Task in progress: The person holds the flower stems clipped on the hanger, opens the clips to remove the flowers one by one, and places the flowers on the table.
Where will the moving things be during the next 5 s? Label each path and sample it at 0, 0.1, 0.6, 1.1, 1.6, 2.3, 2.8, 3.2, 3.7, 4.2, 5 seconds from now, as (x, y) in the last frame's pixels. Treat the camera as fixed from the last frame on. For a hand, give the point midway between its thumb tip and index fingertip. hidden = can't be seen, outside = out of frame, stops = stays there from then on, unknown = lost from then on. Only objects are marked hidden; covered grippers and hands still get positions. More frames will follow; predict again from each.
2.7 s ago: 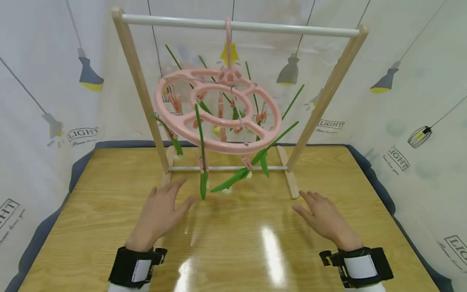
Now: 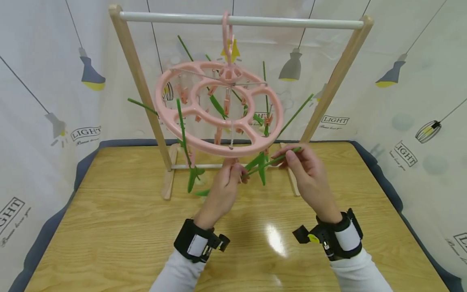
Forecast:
white artificial tulip: (252, 171) (252, 170) (253, 165) (253, 164) (249, 164) (264, 172) (297, 161) (318, 154) (337, 147) (345, 141) (346, 146)
left hand: (244, 160) (243, 162) (239, 163) (236, 162) (236, 162) (231, 162) (222, 159) (216, 158) (211, 157) (211, 155) (207, 155)
right hand: (282, 152) (281, 151) (281, 144) (279, 144) (268, 149) (285, 143) (317, 132) (336, 122) (354, 110) (353, 104) (354, 110)

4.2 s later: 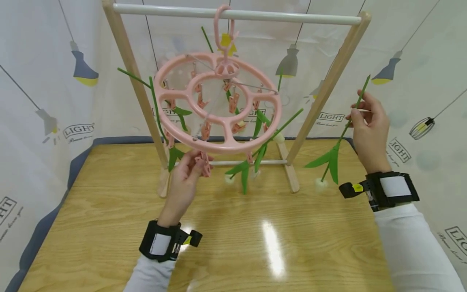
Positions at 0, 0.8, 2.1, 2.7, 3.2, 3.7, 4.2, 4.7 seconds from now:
white artificial tulip: (341, 138) (341, 142) (324, 142) (323, 197) (315, 202) stops
right hand: (350, 101) (351, 107) (324, 149) (315, 160) (306, 169) (300, 172) (300, 173) (308, 167)

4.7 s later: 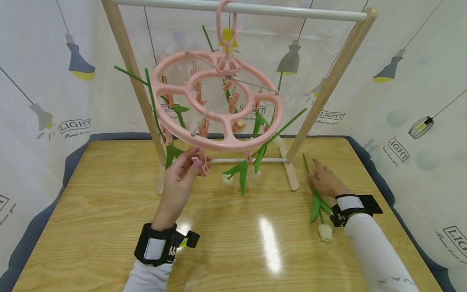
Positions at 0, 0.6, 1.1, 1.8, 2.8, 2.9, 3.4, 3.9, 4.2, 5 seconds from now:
white artificial tulip: (263, 144) (263, 144) (263, 144) (257, 153) (241, 161) stops
left hand: (205, 153) (204, 152) (202, 151) (201, 151) (232, 175) (230, 175) (227, 167) (232, 162) (234, 160) (232, 166)
right hand: (307, 166) (293, 162) (268, 153) (247, 153) (241, 158) (244, 157) (245, 158) (247, 159) (248, 161) (269, 138)

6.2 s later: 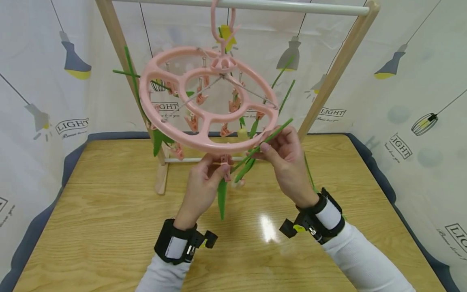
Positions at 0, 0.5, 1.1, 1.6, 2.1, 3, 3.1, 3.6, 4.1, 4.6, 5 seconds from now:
white artificial tulip: (247, 159) (247, 159) (257, 166) (278, 156) (300, 152) (343, 149) (346, 149) (358, 156) (367, 170) (360, 182) (354, 183)
left hand: (231, 161) (230, 160) (227, 161) (224, 159) (214, 155) (208, 154) stops
right hand: (263, 139) (263, 140) (273, 135) (291, 124) (311, 114) (346, 107) (348, 108) (356, 114) (355, 122) (341, 138) (337, 141)

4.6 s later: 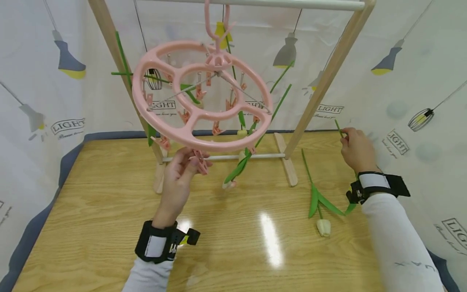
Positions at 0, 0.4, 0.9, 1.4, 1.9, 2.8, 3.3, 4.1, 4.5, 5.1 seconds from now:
white artificial tulip: (355, 178) (349, 180) (344, 185) (331, 188) (320, 191) (320, 192) (327, 221) stops
pale pink artificial tulip: (259, 140) (259, 140) (259, 140) (259, 140) (259, 140) (259, 140) (259, 140) (259, 140) (264, 141) (270, 148)
right hand: (338, 135) (334, 138) (329, 146) (318, 155) (310, 158) (309, 162) (302, 158) (267, 133) (262, 135) (257, 144)

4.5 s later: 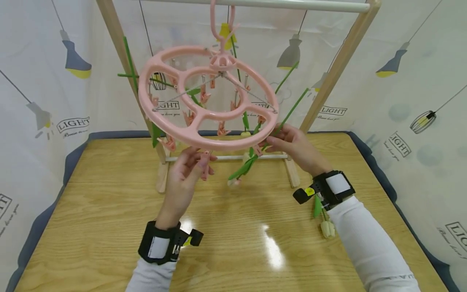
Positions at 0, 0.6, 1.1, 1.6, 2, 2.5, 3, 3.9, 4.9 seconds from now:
pale pink artificial tulip: (268, 142) (274, 149) (275, 154) (279, 161) (268, 162) (259, 161) (256, 162) (255, 170) (249, 165)
left hand: (209, 151) (210, 152) (220, 164) (232, 166) (247, 175) (235, 178) (240, 168) (230, 160) (231, 162)
right hand: (264, 136) (259, 145) (258, 151) (257, 159) (245, 163) (257, 152) (263, 150) (267, 158) (279, 130)

